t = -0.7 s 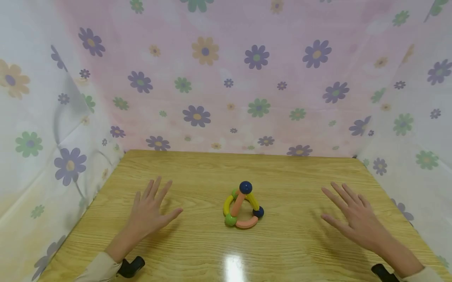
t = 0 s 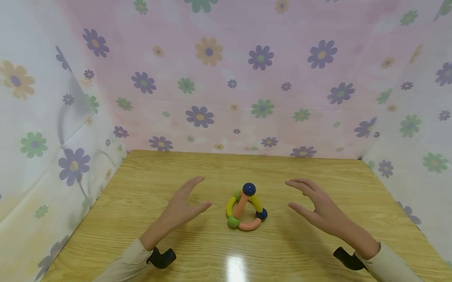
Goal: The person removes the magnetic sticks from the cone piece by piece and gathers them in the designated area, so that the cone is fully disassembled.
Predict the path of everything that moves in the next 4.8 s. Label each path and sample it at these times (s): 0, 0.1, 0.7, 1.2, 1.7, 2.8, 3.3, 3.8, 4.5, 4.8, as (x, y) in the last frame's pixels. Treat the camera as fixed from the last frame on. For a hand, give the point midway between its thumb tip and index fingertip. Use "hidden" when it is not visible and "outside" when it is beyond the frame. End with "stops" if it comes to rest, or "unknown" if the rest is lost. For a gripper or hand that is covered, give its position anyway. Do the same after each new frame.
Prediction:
dark blue magnetic ball: (249, 189) (249, 189) (249, 189) (249, 189) (248, 189) (253, 183) (260, 179) (274, 180) (283, 181) (284, 182)
green magnetic ball: (233, 222) (233, 222) (233, 222) (233, 222) (233, 222) (241, 230) stops
curved orange magnetic stick: (250, 226) (250, 226) (250, 226) (250, 226) (250, 226) (260, 231) stops
left hand: (212, 190) (217, 190) (243, 194) (252, 195) (253, 193) (254, 195) (257, 197) stops
right hand: (292, 195) (287, 192) (260, 189) (249, 192) (249, 192) (254, 184) (261, 179) (275, 180) (283, 181) (286, 183)

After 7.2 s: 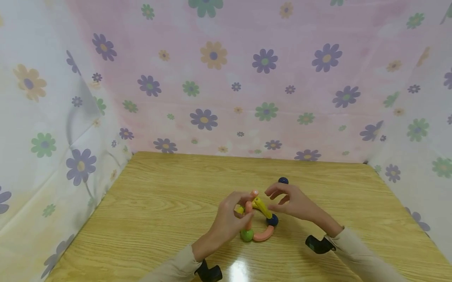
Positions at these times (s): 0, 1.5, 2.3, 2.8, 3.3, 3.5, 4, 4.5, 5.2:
straight orange magnetic stick: (254, 194) (255, 200) (256, 199) (253, 204) (258, 207) (262, 204) (269, 203) (281, 211) (282, 219)
straight yellow magnetic stick: (263, 208) (285, 215) (285, 244) (272, 265) (264, 269) (259, 268) (254, 268) (244, 267) (237, 266)
straight orange magnetic stick: (249, 214) (228, 236) (219, 226) (215, 218) (212, 210) (217, 205) (222, 201) (229, 196) (230, 194)
green magnetic ball: (246, 235) (246, 234) (236, 226) (229, 224) hidden hidden hidden hidden hidden
green magnetic ball: hidden (250, 207) (253, 206) (251, 211) (257, 214) (259, 214) (263, 215) (267, 218) (266, 221)
dark blue magnetic ball: (272, 220) (274, 225) (267, 232) (256, 240) (255, 242) (253, 242) (253, 243) hidden hidden
curved orange magnetic stick: (265, 236) (264, 239) (251, 236) (238, 238) (240, 239) (239, 238) hidden hidden hidden
curved yellow magnetic stick: (239, 210) (241, 218) (239, 211) (236, 211) (243, 210) (246, 209) (253, 208) hidden hidden
curved yellow magnetic stick: hidden (265, 211) (265, 214) (260, 223) (263, 234) (266, 229) (266, 232) (265, 235) (263, 234)
left hand: (259, 207) (231, 240) (219, 229) (229, 223) (248, 228) (249, 227) (264, 227) (268, 227) (271, 230)
right hand: (271, 202) (287, 216) (289, 248) (271, 260) (256, 216) (256, 205) (269, 201) (286, 208) (284, 220)

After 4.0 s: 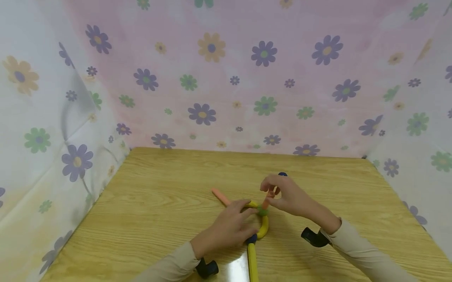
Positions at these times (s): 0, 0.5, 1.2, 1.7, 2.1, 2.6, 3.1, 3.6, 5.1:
straight orange magnetic stick: (268, 199) (280, 206) (281, 214) (280, 216) (284, 207) (296, 198) (308, 190) (308, 183) hidden
straight yellow magnetic stick: (253, 262) (243, 262) (236, 261) (231, 259) (230, 257) (230, 257) (230, 257) (230, 257) (265, 261)
straight orange magnetic stick: (221, 197) (228, 192) (229, 190) (228, 189) (227, 188) (227, 188) (227, 188) (227, 188) (210, 206)
right hand: (268, 196) (285, 204) (283, 216) (279, 217) (281, 208) (292, 199) (304, 191) (305, 184) (300, 191)

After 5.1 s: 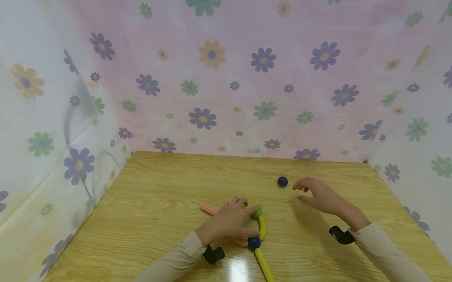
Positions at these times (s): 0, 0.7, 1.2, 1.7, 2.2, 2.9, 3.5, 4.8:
straight yellow magnetic stick: (264, 266) (281, 249) (281, 235) (281, 225) (281, 225) (291, 211) (304, 204) (311, 198)
straight orange magnetic stick: (210, 209) (197, 229) (203, 234) (209, 238) (215, 243) (219, 246) stops
green magnetic ball: (256, 212) (247, 207) (243, 205) (238, 203) stops
dark blue magnetic ball: (254, 243) (260, 233) (260, 228) stops
curved orange magnetic stick: (240, 241) (248, 241) (250, 240) (254, 236) stops
curved yellow magnetic stick: (263, 227) (259, 217) (256, 215) stops
left hand: (266, 222) (259, 219) (262, 220) (265, 231) stops
right hand: (300, 195) (284, 226) (280, 238) (282, 228) (282, 228) (294, 215) (306, 207) (313, 199)

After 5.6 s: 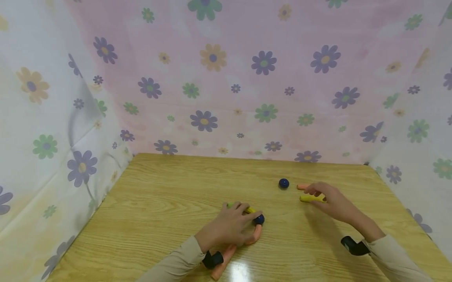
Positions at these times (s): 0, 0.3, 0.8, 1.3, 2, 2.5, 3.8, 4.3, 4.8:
straight orange magnetic stick: (224, 262) (234, 265) (239, 265) (243, 266) (263, 255) (269, 240) (277, 229) (294, 215) (309, 214)
green magnetic ball: hidden (243, 242) (242, 241) (243, 244) (250, 240) (251, 233) (260, 230) stops
green magnetic ball: (230, 206) hidden hidden hidden hidden (223, 249) (243, 262) stops
dark blue magnetic ball: (258, 219) (254, 213) (252, 213) (250, 212) (234, 207) hidden hidden hidden hidden
curved orange magnetic stick: (256, 234) (256, 229) (255, 229) (255, 229) (248, 221) hidden hidden hidden hidden
curved yellow magnetic stick: hidden hidden hidden (232, 242) (235, 247) (241, 250) (260, 247) stops
left hand: (265, 224) (262, 221) (260, 220) (258, 228) (253, 226) (256, 232) (268, 243) stops
right hand: (312, 199) (305, 205) (291, 218) (277, 238) (263, 258) (272, 243) (280, 231) (296, 219) (309, 216)

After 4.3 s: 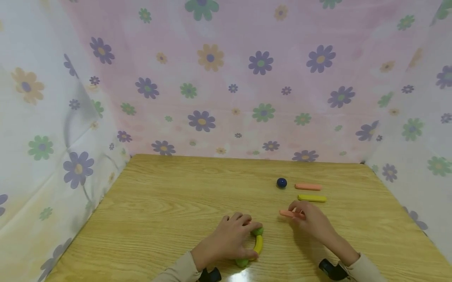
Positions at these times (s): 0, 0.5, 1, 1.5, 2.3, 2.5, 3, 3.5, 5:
straight orange magnetic stick: (292, 214) (307, 213) (314, 210) (315, 209) (318, 209) stops
green magnetic ball: (258, 230) (258, 230) (258, 230) (257, 229) (250, 224) (247, 224) (248, 225) (246, 225) (227, 212)
green magnetic ball: (242, 262) (242, 262) (242, 262) (243, 262) (256, 259) (263, 257) (270, 255) (270, 254) (275, 250)
dark blue magnetic ball: hidden hidden hidden hidden (225, 247) (229, 251) (236, 257) (237, 259) hidden
curved orange magnetic stick: hidden hidden hidden (248, 222) hidden hidden hidden (233, 247) (226, 225)
curved yellow magnetic stick: (258, 247) (258, 247) (258, 247) (259, 244) (259, 240) (261, 238) (263, 235) (262, 231) (292, 251)
curved yellow magnetic stick: hidden hidden hidden hidden (237, 261) (245, 267) (254, 268) (256, 268) (260, 256)
left hand: (267, 243) (266, 242) (266, 242) (267, 240) (258, 225) (255, 226) (256, 228) (253, 228) (270, 250)
right hand: (294, 218) (307, 215) (313, 213) (318, 209) (298, 214) (285, 221) (262, 232) (264, 231) (293, 253)

